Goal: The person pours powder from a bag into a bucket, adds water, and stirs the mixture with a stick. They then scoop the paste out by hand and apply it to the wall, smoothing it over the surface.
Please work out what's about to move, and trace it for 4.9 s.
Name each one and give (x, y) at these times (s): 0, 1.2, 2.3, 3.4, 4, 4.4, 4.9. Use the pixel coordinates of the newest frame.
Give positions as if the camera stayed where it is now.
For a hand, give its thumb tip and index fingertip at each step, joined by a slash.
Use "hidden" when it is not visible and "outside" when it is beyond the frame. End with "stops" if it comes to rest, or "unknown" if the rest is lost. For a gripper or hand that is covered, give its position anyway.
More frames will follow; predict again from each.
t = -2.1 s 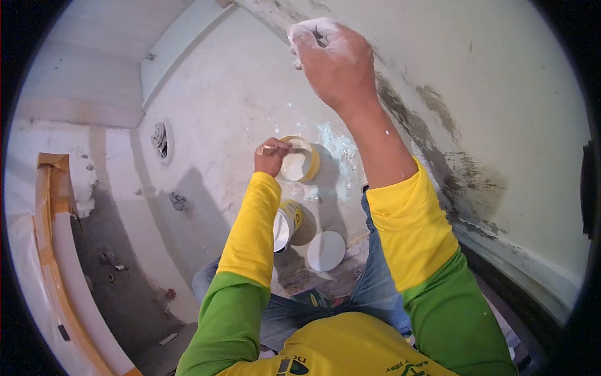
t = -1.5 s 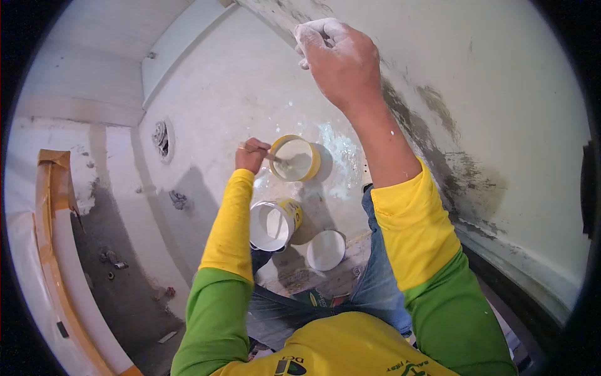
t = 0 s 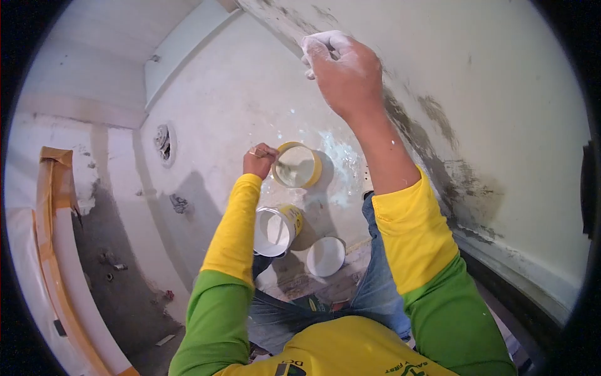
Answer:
wooden stirring stick: (272, 161) (277, 168) (285, 158) (294, 156) (292, 163) (284, 160) (285, 163)
left hand: (278, 157)/(279, 156) (275, 163)/(276, 162) (287, 157)/(289, 155) (297, 156)/(299, 155) (293, 162)/(295, 159) (292, 159)/(292, 157) (287, 160)/(291, 158)

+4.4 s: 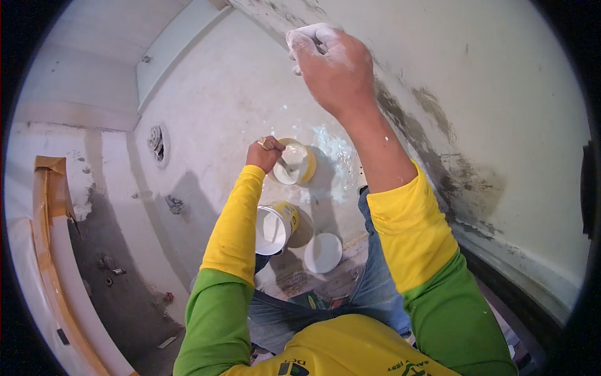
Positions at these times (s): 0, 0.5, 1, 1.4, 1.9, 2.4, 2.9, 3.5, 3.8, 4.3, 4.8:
wooden stirring stick: (277, 157) (278, 161) (280, 159) (276, 150) (278, 161) (282, 153) (276, 170) (274, 159) (260, 158) (267, 155) (289, 150)
left hand: (285, 156)/(285, 154) (280, 158)/(283, 155) (280, 153)/(280, 152) (283, 149)/(284, 147) (280, 156)/(281, 155) (285, 156)/(286, 153) (278, 166)/(279, 166) (277, 162)/(277, 161) (262, 155)/(264, 152) (270, 155)/(270, 154) (288, 155)/(290, 152)

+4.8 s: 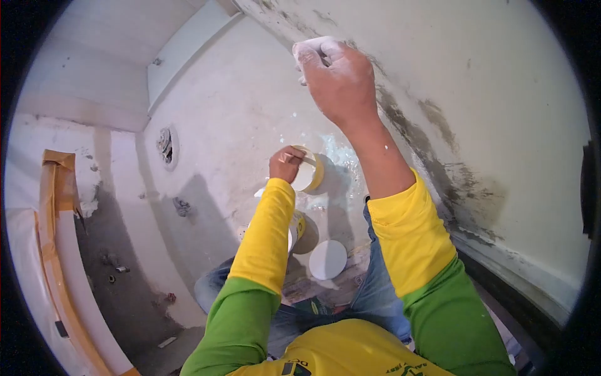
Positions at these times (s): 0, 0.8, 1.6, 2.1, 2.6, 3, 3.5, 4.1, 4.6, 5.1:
wooden stirring stick: (298, 157) (258, 184) (278, 166) (291, 172) (273, 173) (270, 170) (259, 188) (284, 154) (289, 148) (282, 157)
left hand: (297, 162)/(299, 159) (254, 188)/(253, 187) (281, 165)/(282, 162) (290, 173)/(291, 172) (278, 168)/(279, 168) (274, 166)/(276, 165) (260, 178)/(259, 173) (240, 205)/(218, 177) (153, 191)/(154, 186) (164, 188)/(164, 180)
right hand: (305, 49)/(306, 55) (304, 49)/(306, 52) (298, 53)/(300, 57) (303, 49)/(305, 54) (310, 47)/(310, 52) (315, 45)/(315, 51) (295, 138)/(296, 126) (281, 176)/(287, 166) (284, 157)/(288, 158) (268, 173)/(271, 169)

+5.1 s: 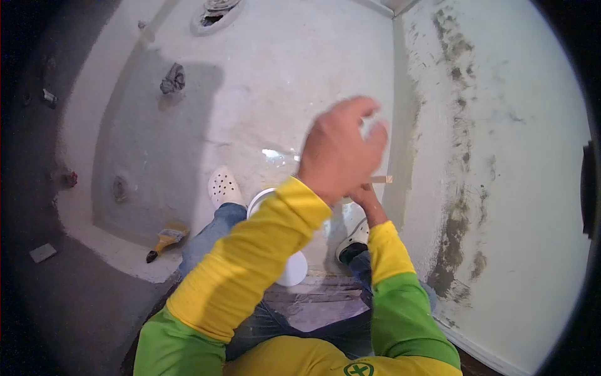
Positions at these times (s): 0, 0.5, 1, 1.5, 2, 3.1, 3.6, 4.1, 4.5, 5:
wooden stirring stick: (376, 180) (375, 178) (361, 165) (367, 183) (375, 167) (386, 191) (378, 191) (376, 187) (375, 192) (443, 217)
left hand: (382, 129)/(372, 110) (351, 80)/(341, 73) (350, 79)/(341, 73) (373, 96)/(363, 87) (381, 98)/(370, 90) (378, 92)/(368, 84) (370, 91)/(365, 85) (373, 89)/(362, 81) (372, 87)/(361, 79) (337, 63)/(329, 56)
right hand: (348, 174)/(348, 171) (357, 176)/(358, 178) (346, 169)/(349, 167) (352, 179)/(352, 180) (357, 170)/(358, 170) (373, 183)/(371, 185) (366, 186)/(364, 187) (364, 185)/(363, 185) (363, 188)/(362, 186) (456, 219)/(452, 215)

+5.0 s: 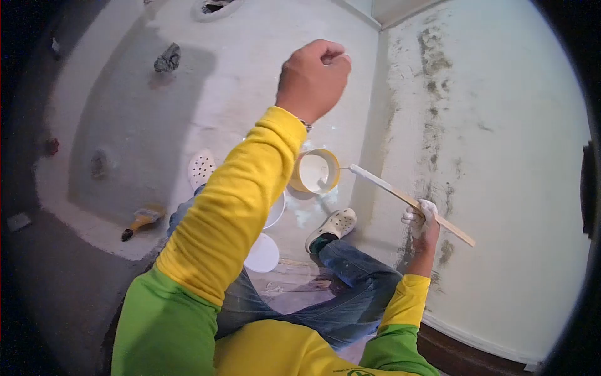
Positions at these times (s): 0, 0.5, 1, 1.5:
wooden stirring stick: (413, 203) (422, 212) (388, 199) (347, 175)
left hand: (347, 59)/(339, 54) (337, 50)/(332, 48) (338, 49)/(331, 45) (331, 49)/(325, 48)
right hand: (425, 204)/(421, 202) (441, 219)/(435, 217) (391, 193)/(386, 194) (330, 171)/(329, 174)

